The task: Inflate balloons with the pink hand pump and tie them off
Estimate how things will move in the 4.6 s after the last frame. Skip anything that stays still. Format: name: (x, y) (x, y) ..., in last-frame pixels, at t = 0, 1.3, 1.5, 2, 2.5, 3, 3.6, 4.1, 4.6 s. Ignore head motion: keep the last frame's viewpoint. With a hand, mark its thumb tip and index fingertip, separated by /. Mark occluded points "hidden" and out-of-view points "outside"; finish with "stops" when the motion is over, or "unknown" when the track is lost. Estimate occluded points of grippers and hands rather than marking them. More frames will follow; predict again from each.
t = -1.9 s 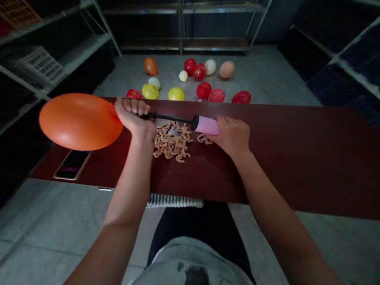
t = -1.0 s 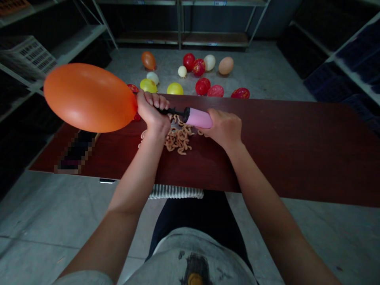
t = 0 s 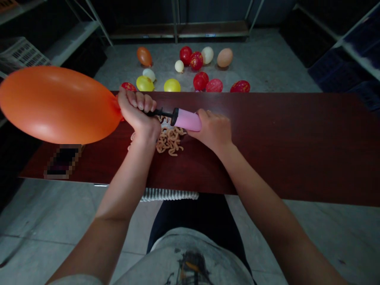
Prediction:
orange balloon: (59, 105) (55, 119) (60, 116) (74, 105) (54, 118) (48, 120) (74, 104) (59, 114) (56, 118)
pink hand pump: (180, 118) (184, 115) (184, 116) (175, 119) (185, 112) (190, 113) (177, 119) (182, 115) (191, 113)
left hand: (114, 82)/(135, 105) (93, 91)/(111, 106) (95, 83)/(118, 105) (122, 82)/(142, 108) (99, 92)/(115, 106) (92, 87)/(114, 106) (128, 81)/(144, 109) (109, 79)/(126, 106) (97, 83)/(117, 105)
right hand: (188, 128)/(198, 118) (195, 122)/(205, 112) (194, 125)/(203, 115) (182, 129)/(194, 121) (200, 116)/(208, 108) (200, 119)/(211, 110) (185, 128)/(196, 120) (193, 122)/(203, 111) (200, 118)/(212, 107)

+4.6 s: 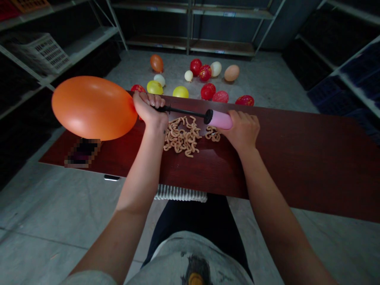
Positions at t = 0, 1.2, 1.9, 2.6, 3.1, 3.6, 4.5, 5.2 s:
orange balloon: (94, 108) (102, 98) (98, 108) (111, 93) (95, 98) (94, 106) (107, 94) (21, 111)
pink hand pump: (210, 118) (200, 119) (205, 119) (197, 120) (201, 119) (205, 119) (198, 122) (195, 139)
left hand: (133, 82)/(147, 103) (152, 80)/(164, 106) (136, 85)/(150, 104) (159, 88)/(169, 106) (145, 85)/(156, 105) (139, 84)/(151, 104) (163, 90)/(172, 111) (103, 94)/(119, 116)
right hand: (216, 124)/(227, 115) (207, 128)/(216, 118) (211, 127)/(222, 119) (201, 129)/(213, 123) (208, 127)/(218, 116) (211, 127)/(223, 118) (201, 130)/(211, 124) (205, 144)/(209, 130)

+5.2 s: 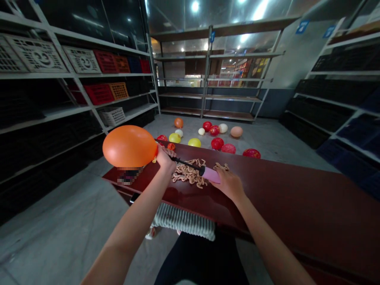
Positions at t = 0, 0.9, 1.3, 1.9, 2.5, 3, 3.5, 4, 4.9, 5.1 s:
orange balloon: (130, 147) (154, 162) (162, 167) (129, 164) (149, 151) (163, 157) (132, 158) (142, 148) (144, 157) (134, 158)
pink hand pump: (205, 173) (220, 183) (220, 183) (213, 184) (221, 180) (217, 182) (212, 183) (221, 179) (211, 182) (211, 183)
left hand: (160, 143)/(165, 153) (182, 156)/(188, 169) (192, 161)/(199, 173) (161, 151)/(165, 163) (177, 146)/(186, 161) (190, 156)/(196, 169) (164, 149)/(165, 161) (176, 142)/(183, 156) (176, 155)/(178, 165) (166, 151)/(167, 161)
right hand: (213, 179)/(215, 169) (226, 188)/(232, 182) (223, 189)/(230, 182) (220, 191)/(226, 182) (224, 187)/(230, 180) (221, 188)/(229, 182) (220, 190)/(225, 182) (223, 187)/(230, 181) (220, 189)/(226, 182) (219, 190)/(225, 182)

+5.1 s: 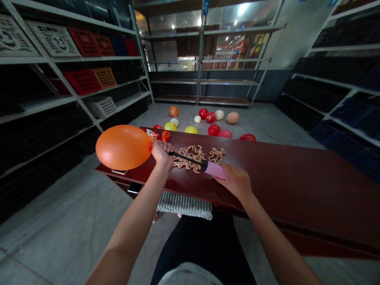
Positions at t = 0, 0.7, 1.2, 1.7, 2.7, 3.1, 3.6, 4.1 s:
orange balloon: (124, 147) (170, 122) (154, 140) (120, 129) (168, 120) (146, 106) (134, 46) (194, 86)
pink hand pump: (207, 168) (222, 160) (210, 162) (206, 163) (215, 157) (213, 156) (208, 148) (218, 149)
left hand: (159, 138)/(161, 148) (198, 130)/(204, 144) (180, 137)/(186, 150) (148, 124)/(158, 137) (196, 128)/(198, 138) (178, 114)/(179, 123) (177, 79)/(179, 94) (213, 112)/(212, 120)
right hand: (216, 174)/(221, 166) (222, 168)/(230, 163) (220, 172)/(222, 162) (219, 173)/(220, 164) (220, 168)/(225, 161) (219, 169)/(223, 159) (208, 161)/(215, 151) (212, 158)/(220, 153)

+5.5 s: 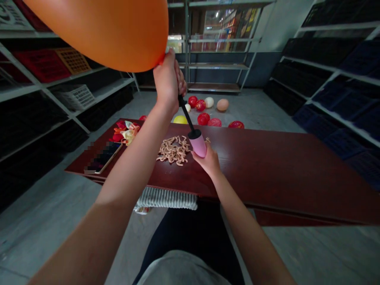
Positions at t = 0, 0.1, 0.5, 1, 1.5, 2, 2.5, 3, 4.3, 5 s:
orange balloon: (107, 24) (132, 33) (158, 63) (116, 94) (26, 5) (154, 29) (135, 72) (65, 95) (127, 94) (23, 61)
pink hand pump: (196, 139) (199, 137) (201, 139) (185, 143) (184, 142) (201, 137) (190, 139) (180, 145) (188, 139) (179, 144)
left hand: (172, 48)/(174, 74) (185, 57)/(186, 81) (194, 92)/(194, 108) (156, 105)/(157, 115) (126, 67)/(128, 86) (190, 75)/(190, 97) (172, 103)/(172, 114) (127, 102)/(128, 111) (166, 108)/(165, 118) (113, 85)/(116, 101)

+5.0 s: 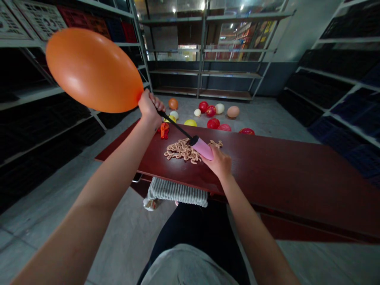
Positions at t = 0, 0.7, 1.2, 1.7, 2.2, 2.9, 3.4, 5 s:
orange balloon: (95, 70) (195, 65) (151, 102) (108, 90) (144, 51) (148, 97) (107, 99) (129, 113)
pink hand pump: (196, 142) (218, 140) (199, 142) (194, 144) (209, 138) (199, 141) (192, 146) (194, 147)
left hand: (148, 89)/(150, 102) (214, 96)/(213, 110) (178, 112)/(179, 120) (150, 102)/(151, 110) (192, 73)/(193, 92) (180, 113)/(180, 122) (148, 110)/(148, 119) (164, 120)/(160, 126)
right hand: (203, 155)/(210, 146) (210, 150)/(220, 144) (205, 152)/(210, 144) (201, 155)/(208, 146) (206, 152)/(215, 145) (205, 152)/(211, 144) (202, 156)/(207, 149) (203, 156)/(207, 149)

